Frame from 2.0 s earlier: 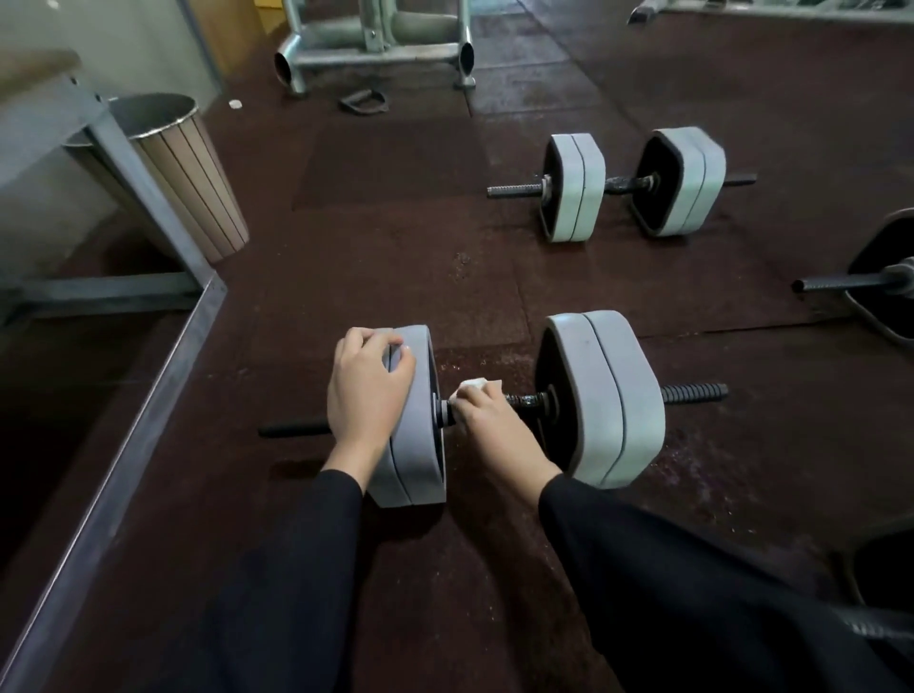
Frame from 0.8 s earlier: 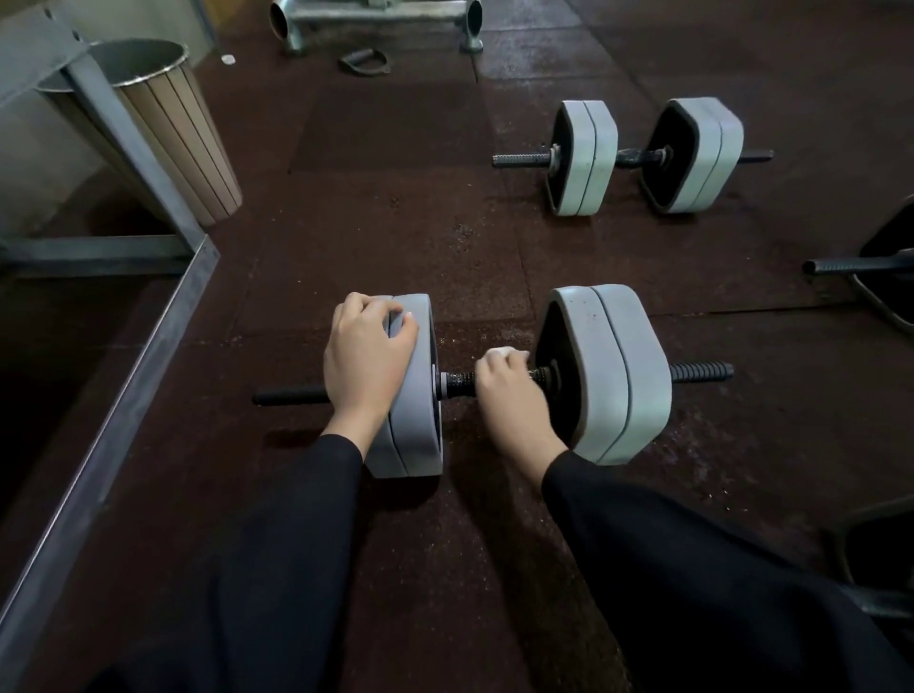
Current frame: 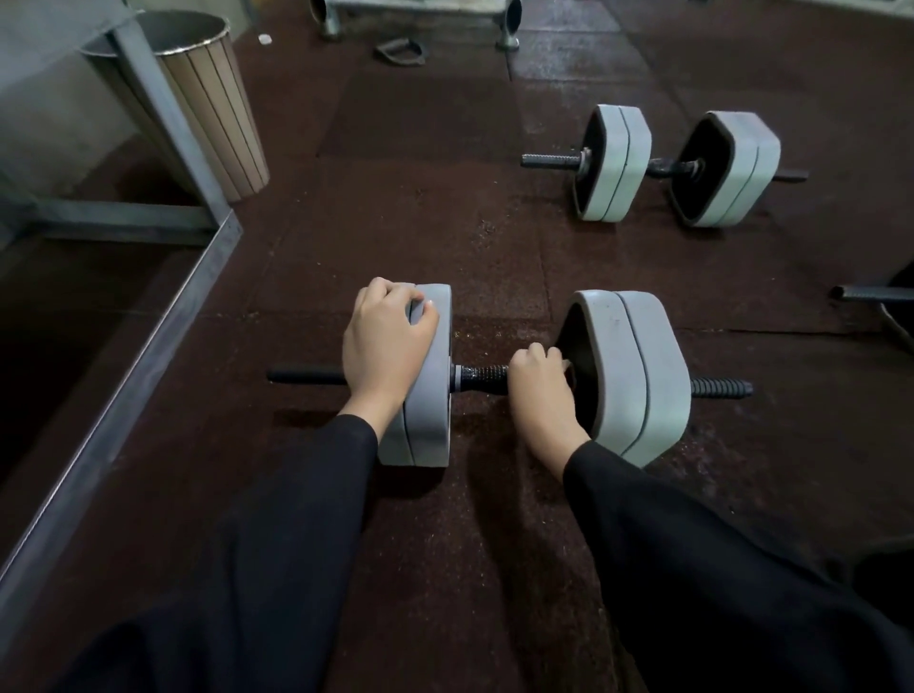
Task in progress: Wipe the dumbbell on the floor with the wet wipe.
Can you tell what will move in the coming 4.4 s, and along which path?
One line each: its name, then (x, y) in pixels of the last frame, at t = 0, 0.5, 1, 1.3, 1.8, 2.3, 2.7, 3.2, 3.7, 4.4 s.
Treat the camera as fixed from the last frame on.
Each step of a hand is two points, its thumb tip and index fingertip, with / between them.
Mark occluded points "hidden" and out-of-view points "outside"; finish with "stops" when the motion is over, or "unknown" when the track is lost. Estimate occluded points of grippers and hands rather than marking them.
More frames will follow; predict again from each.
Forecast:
white wet wipe: (490, 359) (472, 363) (468, 378) (472, 379) (488, 378) (516, 400) (538, 362) (503, 379) hidden hidden
left hand: (421, 298)/(419, 298) (422, 299)/(420, 297) (421, 297)/(419, 295) (422, 298)/(420, 296) (421, 296)/(419, 297) (422, 300)/(420, 300) (421, 299)/(419, 297) (443, 311)/(423, 298) unknown
right hand: (532, 361)/(522, 356) (472, 396)/(462, 382) (474, 398)/(472, 388) (483, 391)/(475, 392) (511, 401)/(507, 408) (539, 361)/(532, 364) (536, 367)/(537, 371) (518, 404)/(527, 397) unknown

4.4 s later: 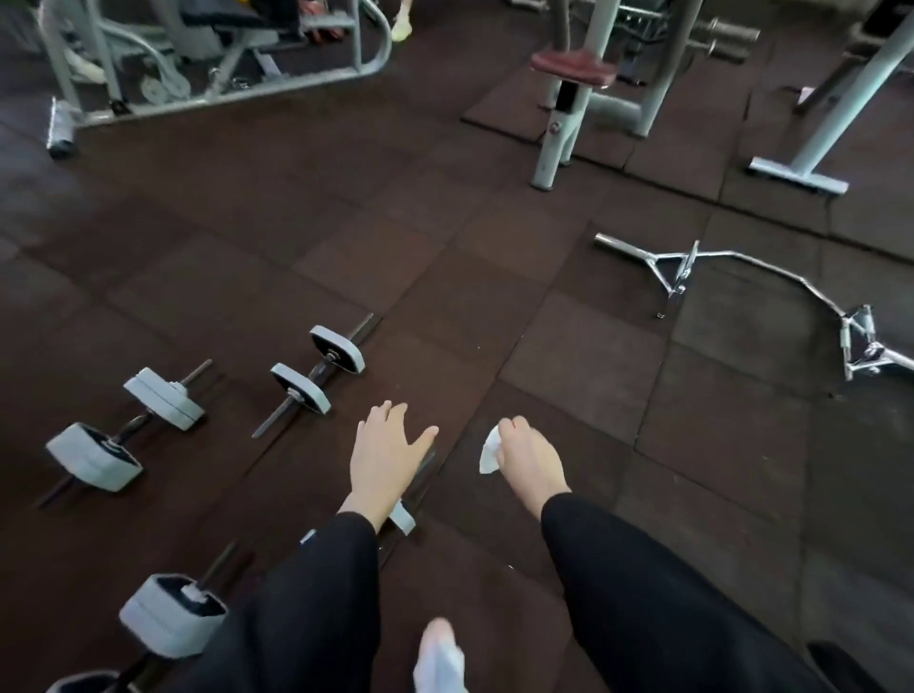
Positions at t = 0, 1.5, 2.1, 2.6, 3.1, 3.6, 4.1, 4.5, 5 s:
white wet wipe: (491, 450) (332, 281) (309, 370) (315, 381) (310, 381) (308, 374) (306, 373) (317, 368) (308, 374)
left hand: (432, 421)/(398, 397) (287, 293)/(286, 294) (288, 368)/(280, 372) (288, 368)/(277, 368) stops
right hand: (517, 441)/(507, 433) (335, 269)/(331, 275) (309, 362)/(305, 366) (301, 371)/(298, 374) (314, 375)/(300, 375) (319, 379)/(321, 383) (313, 379)/(312, 383) (320, 365)/(314, 366) (316, 380)/(310, 381)

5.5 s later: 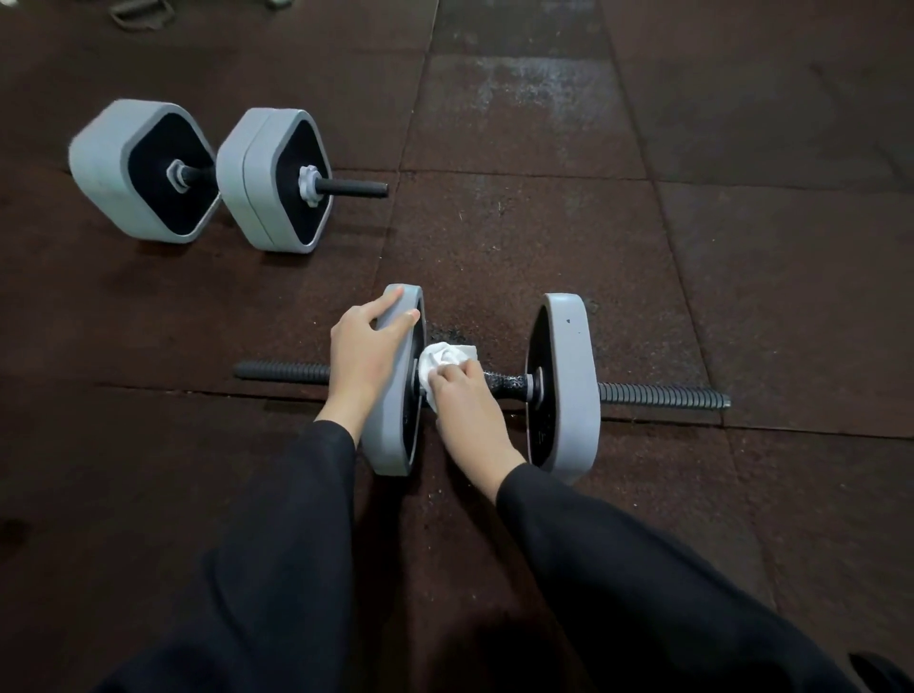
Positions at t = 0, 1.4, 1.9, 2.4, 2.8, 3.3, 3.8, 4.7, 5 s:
white wet wipe: (444, 363) (511, 361) (436, 370) (429, 396) (437, 370) (451, 389) (461, 376) (481, 353) (615, 362)
left hand: (411, 305)/(396, 280) (413, 307)/(397, 284) (411, 306)/(399, 283) (412, 306)/(397, 281) (412, 307)/(399, 282) (413, 307)/(398, 283) (413, 305)/(398, 281) (420, 333)/(365, 283) (412, 363)/(370, 312)
right hand: (446, 386)/(435, 379) (492, 398)/(492, 404) (443, 387)/(438, 386) (445, 385)/(435, 379) (445, 396)/(439, 391) (468, 409)/(457, 406) (503, 364)/(509, 350) (503, 338)/(490, 325) (658, 337)/(643, 325)

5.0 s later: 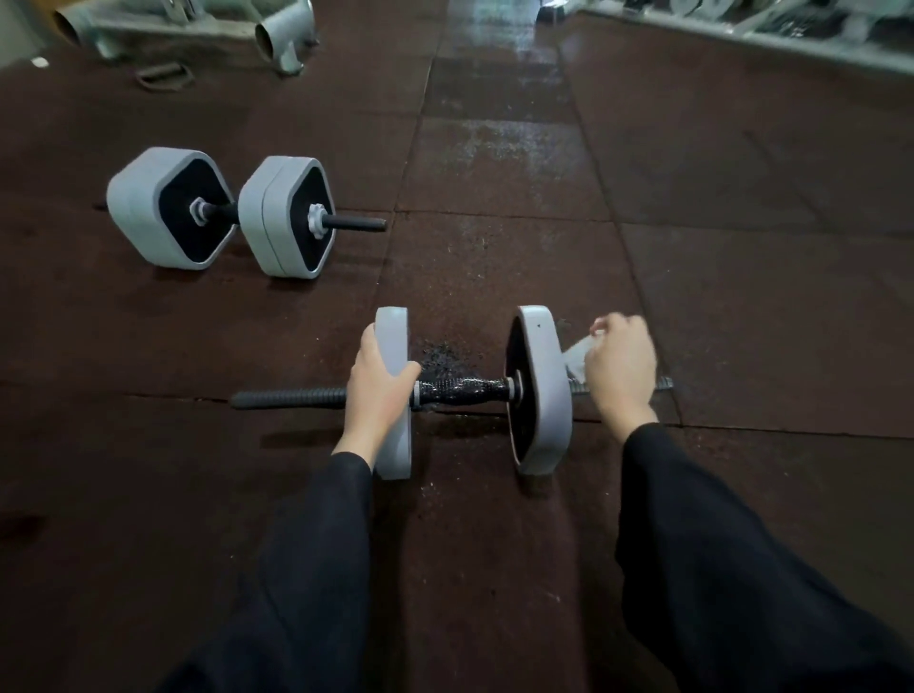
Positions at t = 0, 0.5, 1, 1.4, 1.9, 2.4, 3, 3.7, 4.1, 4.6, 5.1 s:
white wet wipe: (580, 357) (589, 407) (612, 479) (605, 474) (596, 467) (587, 460) (442, 384) (433, 410) (432, 412) (470, 397) (479, 393)
dumbbell with one grey plate per side: (464, 390) (466, 425) (471, 475) (476, 507) (471, 426) (472, 407) stops
left hand: (411, 358)/(375, 317) (414, 434)/(359, 391) (413, 529)/(359, 505) (414, 566)/(354, 566) (428, 481)/(384, 483) (450, 473)/(387, 458) (401, 330)/(389, 307) (394, 344)/(394, 328) stops
right hand: (612, 334)/(601, 326) (535, 433)/(566, 402) (550, 521)/(590, 485) (548, 575)/(584, 556) (531, 488)/(568, 471) (551, 449)/(575, 445) (453, 392)/(444, 372) (451, 437)/(440, 432) (446, 435)/(434, 427) (494, 411)/(476, 405) (515, 393)/(496, 383)

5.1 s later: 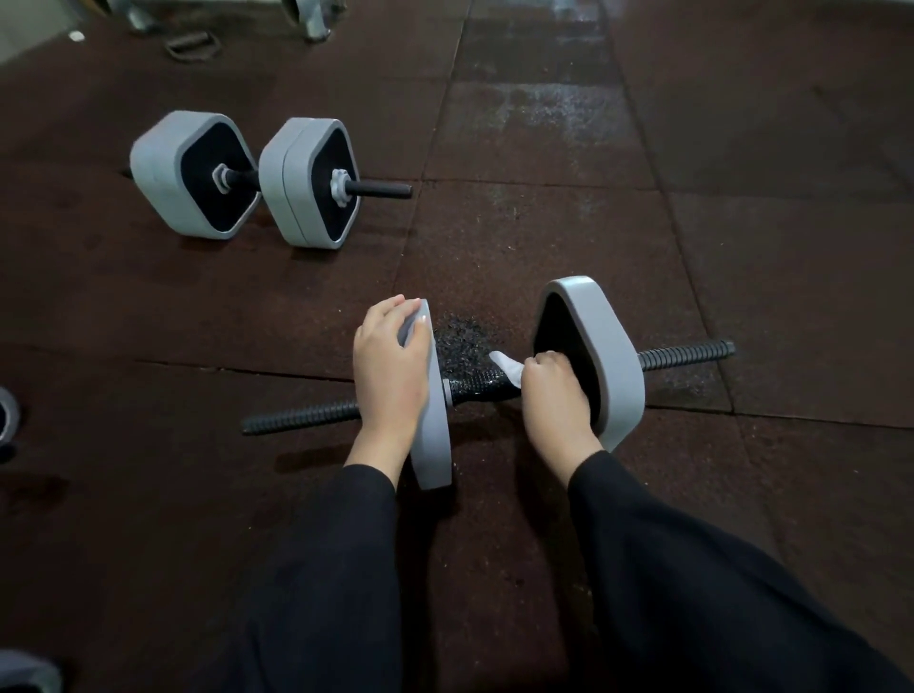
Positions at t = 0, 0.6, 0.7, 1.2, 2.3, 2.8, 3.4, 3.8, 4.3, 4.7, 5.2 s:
white wet wipe: (508, 369) (458, 375) (459, 376) (475, 391) (505, 380) (455, 390) (460, 396) (645, 281) (624, 322) (725, 502) (663, 508)
dumbbell with one grey plate per side: (500, 384) (500, 384) (500, 384) (500, 384) (500, 384) (500, 384) (500, 384) (503, 385) (511, 406) (541, 510) (532, 404)
left hand: (418, 313)/(418, 296) (417, 315)/(417, 296) (416, 314)/(417, 296) (415, 312)/(416, 295) (416, 312)/(418, 295) (420, 311)/(416, 294) (442, 315)/(417, 291) (448, 332)/(400, 317) (454, 394)/(401, 344) (512, 614)/(432, 520) (493, 486)/(439, 414)
right hand: (549, 369)/(527, 359) (459, 412)/(447, 386) (467, 400)/(451, 379) (486, 411)/(479, 399) (537, 363)/(525, 360) (462, 378)/(450, 370) (472, 401)/(451, 388) (611, 277)/(631, 308) (592, 361)/(616, 349) (665, 535)/(688, 514) (599, 462)/(654, 446)

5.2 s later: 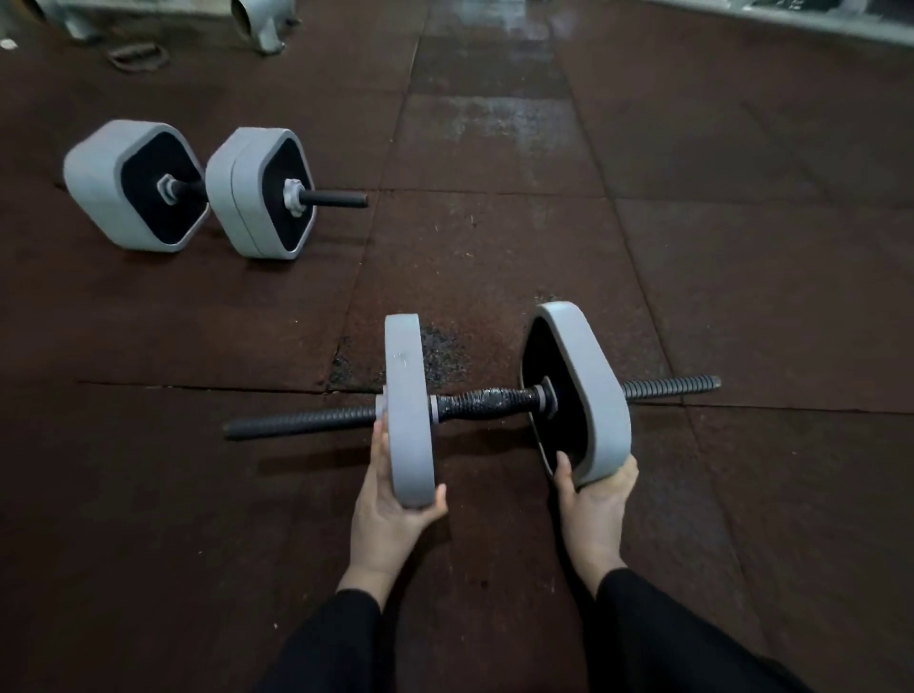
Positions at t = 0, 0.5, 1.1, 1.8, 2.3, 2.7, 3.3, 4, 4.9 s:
white wet wipe: (615, 499) (570, 508) (456, 393) (451, 392) (492, 382) (509, 376) (497, 377) (453, 403) (453, 421)
left hand: (452, 489)/(394, 420) (458, 469)/(369, 401) (415, 318)/(409, 301) stops
right hand: (557, 459)/(608, 440) (544, 500)/(567, 499) (468, 381)/(464, 369) (446, 424)/(432, 407) (518, 397)/(500, 393) (541, 381)/(519, 374) (518, 408)/(503, 405) (459, 431)/(454, 433) (457, 441)/(458, 453)

